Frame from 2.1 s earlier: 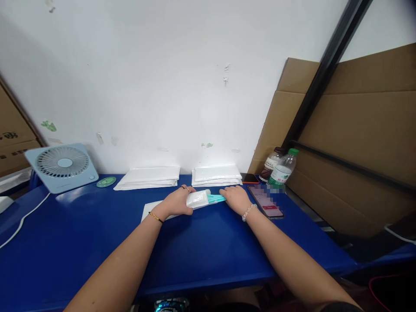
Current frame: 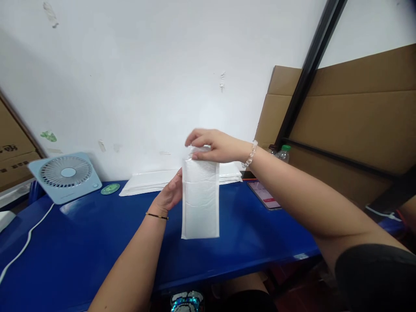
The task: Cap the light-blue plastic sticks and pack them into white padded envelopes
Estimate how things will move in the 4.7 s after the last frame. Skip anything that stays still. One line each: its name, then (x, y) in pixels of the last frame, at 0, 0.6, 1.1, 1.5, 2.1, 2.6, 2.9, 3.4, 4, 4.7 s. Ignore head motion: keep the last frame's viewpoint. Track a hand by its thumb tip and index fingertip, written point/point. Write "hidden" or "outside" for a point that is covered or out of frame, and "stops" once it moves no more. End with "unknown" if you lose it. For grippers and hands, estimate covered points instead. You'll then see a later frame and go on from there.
white padded envelope: (200, 196) (200, 182) (218, 171) stops
white padded envelope: (153, 179) (153, 179) (153, 179) (154, 179) (187, 190) (184, 183) (158, 171) (131, 164) (153, 208) (142, 225)
bunch of light-blue plastic sticks: hidden hidden hidden hidden hidden (217, 206) (208, 203) (200, 206) (206, 216) (207, 218)
left hand: (178, 181)/(195, 168) (197, 180)/(191, 170) (160, 181)/(158, 182) (159, 183)/(157, 184) (177, 177)/(176, 175) (178, 171)/(170, 164) (164, 164)/(155, 152) (154, 166)/(140, 140) (179, 216)/(184, 195) (187, 206)/(190, 203)
right hand: (192, 157)/(196, 159) (201, 162)/(209, 163) (230, 163)/(233, 159) (178, 183)/(176, 180) (213, 208)/(207, 187) (210, 216)/(206, 190) (209, 210)/(204, 201) (210, 211)/(202, 202) (221, 199)/(214, 195) (213, 207)/(213, 207)

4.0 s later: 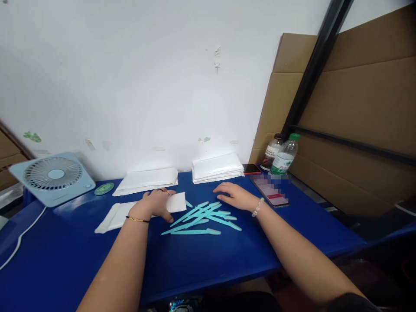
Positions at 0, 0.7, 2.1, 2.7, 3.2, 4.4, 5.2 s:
white padded envelope: (140, 212) (121, 234) stops
left hand: (173, 217)/(179, 193) (181, 207)/(185, 203) (199, 192)/(195, 199) (201, 200)/(201, 197) (197, 196)/(197, 196) (198, 198)/(198, 193) (196, 197)/(196, 197)
right hand: (218, 198)/(211, 193) (210, 206)/(210, 206) (223, 187)/(225, 186) (222, 206)/(221, 203) (225, 190)/(224, 191) (226, 193)/(224, 194) (224, 195)/(224, 194)

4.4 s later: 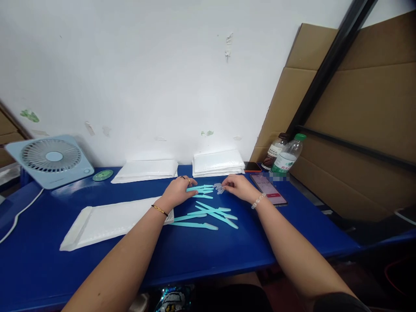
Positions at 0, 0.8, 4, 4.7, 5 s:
bunch of light-blue plastic sticks: (206, 210) (206, 210) (206, 210) (200, 199) (206, 195)
left hand: (197, 191)/(196, 186) (195, 190)/(195, 190) (200, 196)/(198, 197) (195, 210)/(192, 206) (204, 205)/(202, 207)
right hand: (225, 188)/(222, 189) (222, 191)/(223, 190) (249, 158)/(245, 153) (220, 187)/(218, 190) (213, 202)/(211, 201)

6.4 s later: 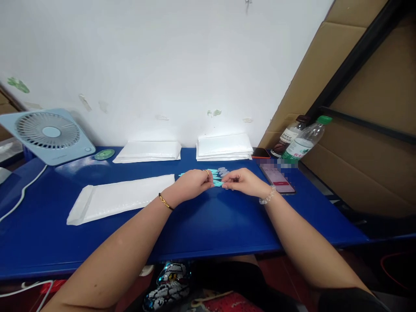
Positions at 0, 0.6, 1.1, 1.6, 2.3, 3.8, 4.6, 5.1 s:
bunch of light-blue plastic sticks: (211, 179) (208, 178) (213, 179) (208, 179) (208, 179) (209, 184) (212, 186) (209, 187)
left hand: (212, 184)/(208, 187) (207, 173)/(204, 176) (213, 182)/(210, 186) (202, 178)/(201, 176) (202, 174)/(202, 173) (201, 183)/(199, 184) (211, 189)/(206, 189) (201, 179)/(198, 182)
right hand: (223, 187)/(222, 186) (230, 169)/(228, 168) (225, 183)/(223, 181) (235, 180)/(233, 179) (231, 174)/(233, 175) (228, 181)/(228, 180) (225, 188)/(225, 188) (236, 176)/(234, 176)

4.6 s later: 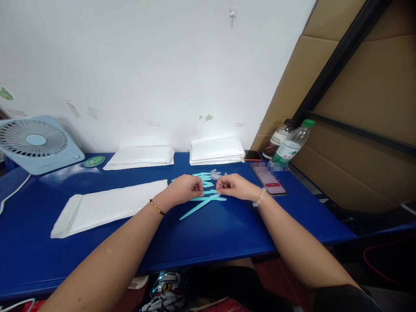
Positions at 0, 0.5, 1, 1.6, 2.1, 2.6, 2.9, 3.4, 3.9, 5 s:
left hand: (204, 194)/(200, 194) (194, 184)/(192, 187) (196, 178)/(190, 186) (200, 178)/(197, 182) (195, 184)/(195, 183) (192, 181)/(191, 184) (193, 181)/(193, 183) (195, 182)/(193, 182) (192, 181)/(190, 183) (189, 177)/(189, 181)
right hand: (219, 192)/(219, 192) (229, 179)/(227, 180) (225, 171)/(224, 169) (218, 173)/(218, 176) (219, 180)/(217, 179) (222, 179)/(221, 180) (221, 182)/(220, 182) (221, 176)/(221, 176) (218, 180)/(220, 180) (222, 173)/(221, 176)

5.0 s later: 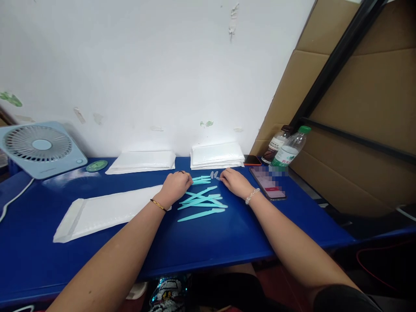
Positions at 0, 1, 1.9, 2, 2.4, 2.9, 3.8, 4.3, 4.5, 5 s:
white padded envelope: (110, 211) (110, 211) (110, 211) (110, 211) (110, 211) (110, 211) (110, 211) (110, 211) (110, 211) (156, 204)
bunch of light-blue plastic sticks: (202, 199) (201, 199) (202, 199) (201, 200) (201, 200) (200, 200) (207, 203) (206, 181) (228, 165) (227, 162)
left hand: (190, 181)/(189, 185) (190, 182)/(190, 182) (191, 181)/(190, 183) (192, 181)/(190, 183) (195, 180)/(193, 180) (188, 181)/(186, 181) (198, 209)/(200, 202) (202, 186)/(201, 160) (177, 190)/(176, 162) (164, 170)/(157, 162)
right hand: (222, 178)/(221, 180) (221, 179)/(217, 179) (221, 178)/(220, 181) (220, 179)/(218, 182) (218, 179)/(210, 175) (220, 178)/(215, 179) (213, 209)/(208, 200) (215, 190)/(211, 187) (219, 173)/(218, 173) (220, 172)/(221, 173)

